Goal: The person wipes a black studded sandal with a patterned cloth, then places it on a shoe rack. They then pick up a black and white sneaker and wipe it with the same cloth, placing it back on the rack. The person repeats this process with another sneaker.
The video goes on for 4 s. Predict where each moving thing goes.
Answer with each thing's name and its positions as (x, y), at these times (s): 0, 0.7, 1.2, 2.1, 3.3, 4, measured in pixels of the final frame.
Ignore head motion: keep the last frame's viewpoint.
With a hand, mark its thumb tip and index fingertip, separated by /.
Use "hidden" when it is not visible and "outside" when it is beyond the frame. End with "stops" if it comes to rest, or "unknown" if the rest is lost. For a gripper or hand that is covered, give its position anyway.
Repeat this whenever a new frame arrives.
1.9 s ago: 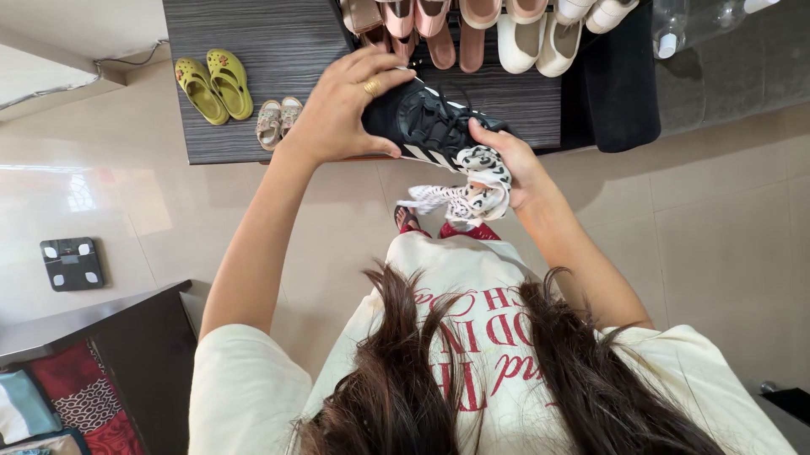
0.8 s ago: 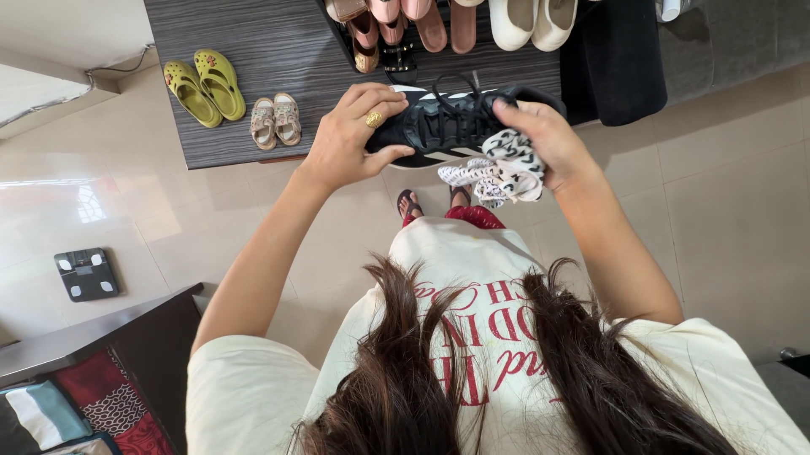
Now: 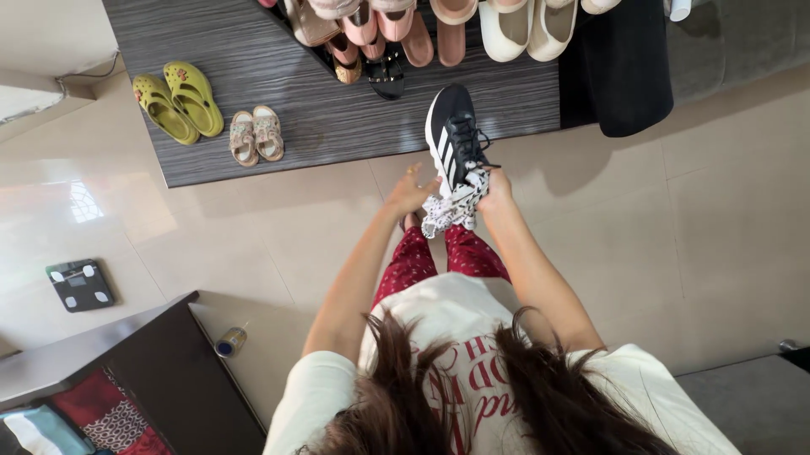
black sneaker with white stripes: (456, 142) (443, 101) (449, 66) (435, 34) (436, 53) (436, 53)
black and white patterned cloth: (456, 206) (446, 189) (494, 147) (478, 108) (448, 136) (401, 133)
left hand: (443, 180)/(418, 162) (440, 162)/(420, 154) (438, 134)/(406, 117) (426, 111)/(397, 106) (429, 147)/(418, 128) (328, 55)/(333, 57)
right hand: (478, 159)/(466, 153) (444, 198)/(450, 158) (447, 150)/(455, 139) (434, 78)/(438, 68) (440, 138)/(442, 127) (391, 105)/(387, 96)

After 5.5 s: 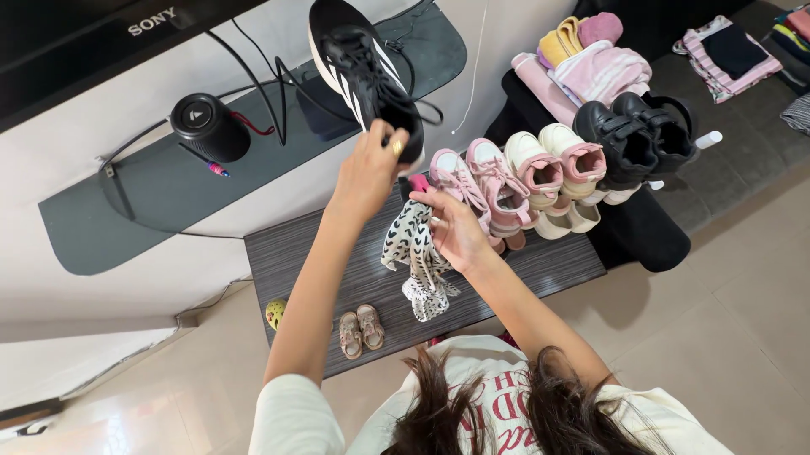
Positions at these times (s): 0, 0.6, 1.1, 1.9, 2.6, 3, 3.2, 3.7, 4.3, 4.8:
black sneaker with white stripes: (364, 78) (395, 197) (445, 248) (553, 347) (718, 438) outside outside outside outside outside
black and white patterned cloth: (416, 257) (419, 335) (506, 401) outside outside outside outside outside outside outside
left hand: (403, 165)/(404, 139) (391, 329)/(392, 306) (479, 371)/(434, 352) (500, 432)/(512, 416) outside outside outside outside outside outside
right hand: (436, 191)/(415, 195) (406, 283)/(397, 286) (443, 358)/(435, 348) (508, 438)/(502, 412) outside outside outside outside outside outside

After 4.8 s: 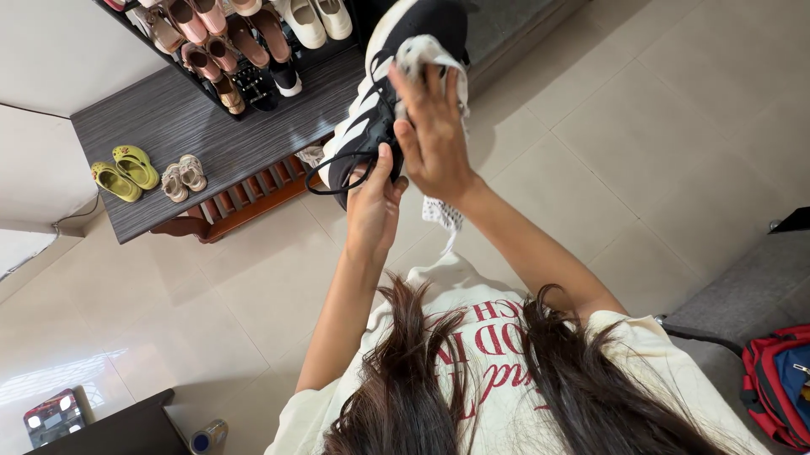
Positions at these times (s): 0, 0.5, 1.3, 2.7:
black sneaker with white stripes: (382, 99) (385, 89) (386, 77) (396, 88)
black and white patterned cloth: (433, 78) (433, 72) (445, 103) (448, 78)
right hand: (401, 116)/(403, 60) (420, 95)/(404, 65) (435, 61)/(428, 16) (445, 93)/(440, 59)

